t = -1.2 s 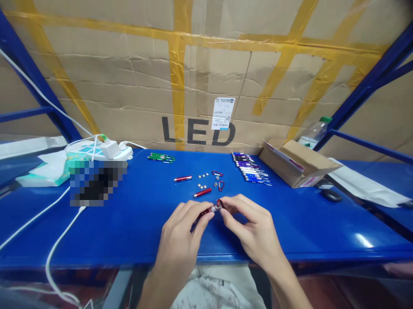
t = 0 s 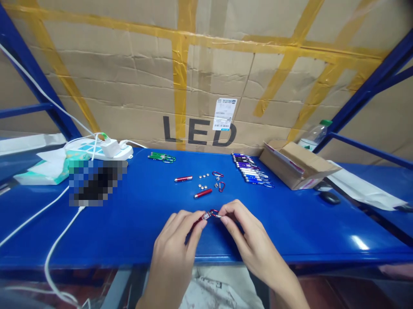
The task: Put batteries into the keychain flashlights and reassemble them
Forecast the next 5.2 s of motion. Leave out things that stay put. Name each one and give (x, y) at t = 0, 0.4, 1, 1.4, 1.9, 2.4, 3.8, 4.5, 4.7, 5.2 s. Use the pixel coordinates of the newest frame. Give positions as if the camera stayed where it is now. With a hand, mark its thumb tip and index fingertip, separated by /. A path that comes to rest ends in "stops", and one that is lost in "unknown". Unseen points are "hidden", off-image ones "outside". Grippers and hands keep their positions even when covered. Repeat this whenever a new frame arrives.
red keychain flashlight: (200, 220) (199, 222) (209, 226) (206, 219) (205, 210) (208, 206) stops
red carabiner clip: (215, 213) (208, 216) (222, 224) (221, 214) (219, 203) (223, 202) stops
left hand: (200, 221)/(206, 218) (199, 224)/(204, 219) (206, 228)/(211, 223) (200, 221)/(206, 216) (197, 211)/(205, 209) (205, 210)/(204, 208) (205, 190)/(205, 186) (207, 192)/(206, 188) (208, 193)/(206, 189) (209, 193)/(204, 191)
right hand: (224, 216)/(218, 220) (220, 224)/(214, 213) (219, 226)/(215, 222) (219, 215)/(213, 215) (218, 208)/(215, 207) (221, 205)/(221, 203) (212, 189)/(213, 192) (213, 185)/(210, 179) (211, 186)/(210, 184) (211, 186)/(207, 183)

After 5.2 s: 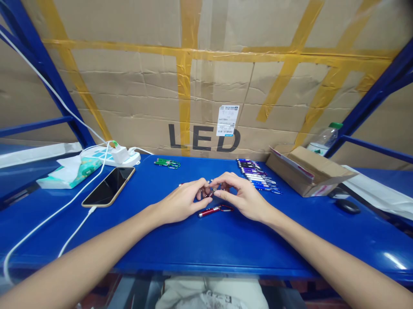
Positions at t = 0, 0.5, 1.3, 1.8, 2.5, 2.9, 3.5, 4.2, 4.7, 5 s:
red keychain flashlight: (205, 191) (205, 192) (204, 189) (204, 189) (206, 189) (206, 190) (206, 190) (204, 187) (200, 183) (197, 179)
left hand: (212, 198)/(207, 196) (211, 194)/(210, 191) (212, 193)/(212, 188) (212, 193)/(212, 189) (213, 192)/(213, 188) (213, 194)/(213, 191) (212, 193)/(213, 191) (208, 190)/(213, 186) (203, 184)/(207, 182) (203, 181)/(204, 175)
right hand: (214, 191)/(210, 188) (217, 188)/(216, 184) (220, 182)/(220, 178) (219, 185)/(218, 182) (220, 181)/(220, 178) (217, 189)/(217, 187) (215, 191)/(216, 188) (223, 181)/(219, 182) (218, 193)/(215, 195) (216, 199)/(214, 202)

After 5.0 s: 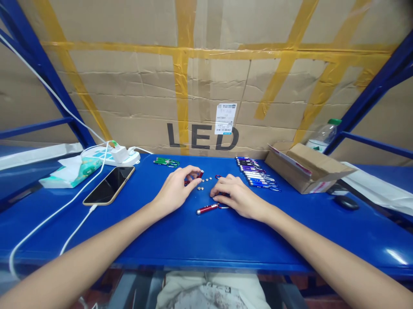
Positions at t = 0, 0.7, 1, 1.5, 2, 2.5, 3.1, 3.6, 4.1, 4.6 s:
red keychain flashlight: (195, 177) (202, 183) (205, 186) (205, 186) (204, 186) (204, 186) (203, 187) stops
silver button battery: (202, 189) hidden hidden hidden (215, 177) (211, 183) (211, 184) hidden hidden hidden
left hand: (200, 179)/(202, 173) (210, 188)/(210, 182) (211, 191)/(213, 185) (212, 193)/(212, 186) (212, 191)/(209, 186) (211, 190)/(211, 186) (210, 191)/(211, 187) (214, 196)/(212, 190) (214, 197)/(213, 191) (210, 195)/(210, 191)
right hand: (213, 196)/(212, 199) (220, 178)/(216, 181) (224, 173)/(220, 178) (223, 174)/(217, 177) (220, 177)/(216, 177) (217, 183)/(211, 184) (215, 186)/(211, 178) (214, 188)/(211, 187) (212, 189)/(210, 188) (218, 181)/(214, 182)

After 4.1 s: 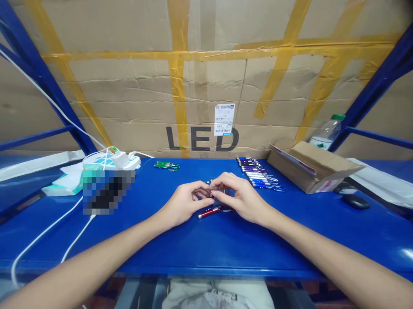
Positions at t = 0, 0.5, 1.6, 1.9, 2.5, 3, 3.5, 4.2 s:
red keychain flashlight: (205, 194) (203, 193) (191, 174) (195, 176) (204, 188) (204, 193) stops
silver button battery: hidden hidden (199, 191) (199, 191) (206, 190) (213, 189) (212, 191) (210, 193)
left hand: (215, 200)/(213, 194) (211, 198)/(211, 195) (199, 174)/(194, 171) (203, 178)/(201, 174) (210, 193)/(211, 188) (213, 199)/(211, 195) stops
right hand: (213, 192)/(210, 192) (218, 184)/(214, 185) (215, 193)/(210, 193) (213, 194)/(209, 194) (220, 185)/(219, 186) (215, 186)/(216, 186) (213, 193)/(210, 182) (213, 193)/(209, 173)

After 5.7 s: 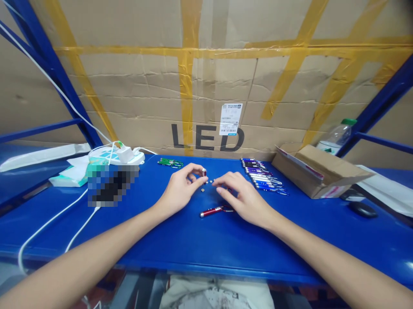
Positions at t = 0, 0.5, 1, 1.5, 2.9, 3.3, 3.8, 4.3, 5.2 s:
red keychain flashlight: (199, 176) (196, 171) (208, 187) (206, 189) (207, 188) (206, 186) (206, 187) stops
left hand: (209, 178)/(205, 173) (205, 173)/(202, 168) (215, 195)/(213, 189) (217, 198)/(214, 191) (214, 193)/(214, 188) (212, 190)/(216, 188) (213, 190)/(216, 188) (212, 190)/(216, 189) (211, 191)/(212, 191)
right hand: (218, 188)/(211, 186) (214, 195)/(207, 197) (220, 184)/(220, 182) (215, 190)/(215, 190) (223, 184)/(222, 185) (223, 186)/(221, 188) stops

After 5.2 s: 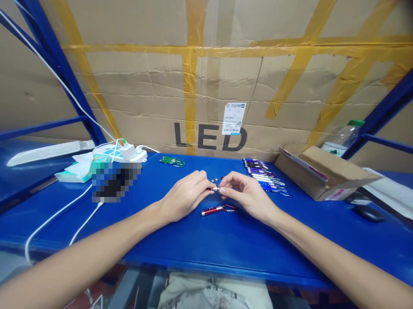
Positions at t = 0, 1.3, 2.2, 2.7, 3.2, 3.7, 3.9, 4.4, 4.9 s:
red keychain flashlight: (208, 189) (200, 175) (203, 180) (206, 182) (206, 182) (208, 186) stops
silver flashlight end cap: (217, 189) (209, 172) (213, 178) (214, 180) (215, 181) (216, 186) stops
left hand: (213, 190)/(214, 190) (209, 176)/(207, 173) (213, 182)/(211, 180) (213, 184)/(215, 183) (213, 183)/(215, 183) (216, 188)/(219, 187) (217, 190)/(220, 190) (216, 187)/(219, 187) (215, 190)/(215, 188)
right hand: (218, 189)/(222, 188) (227, 189)/(229, 187) (230, 182)/(234, 188) (225, 180)/(221, 184) (225, 183)/(227, 182) (225, 185)/(215, 181) (223, 188)/(214, 184) (225, 186)/(214, 182) (230, 183)/(223, 182)

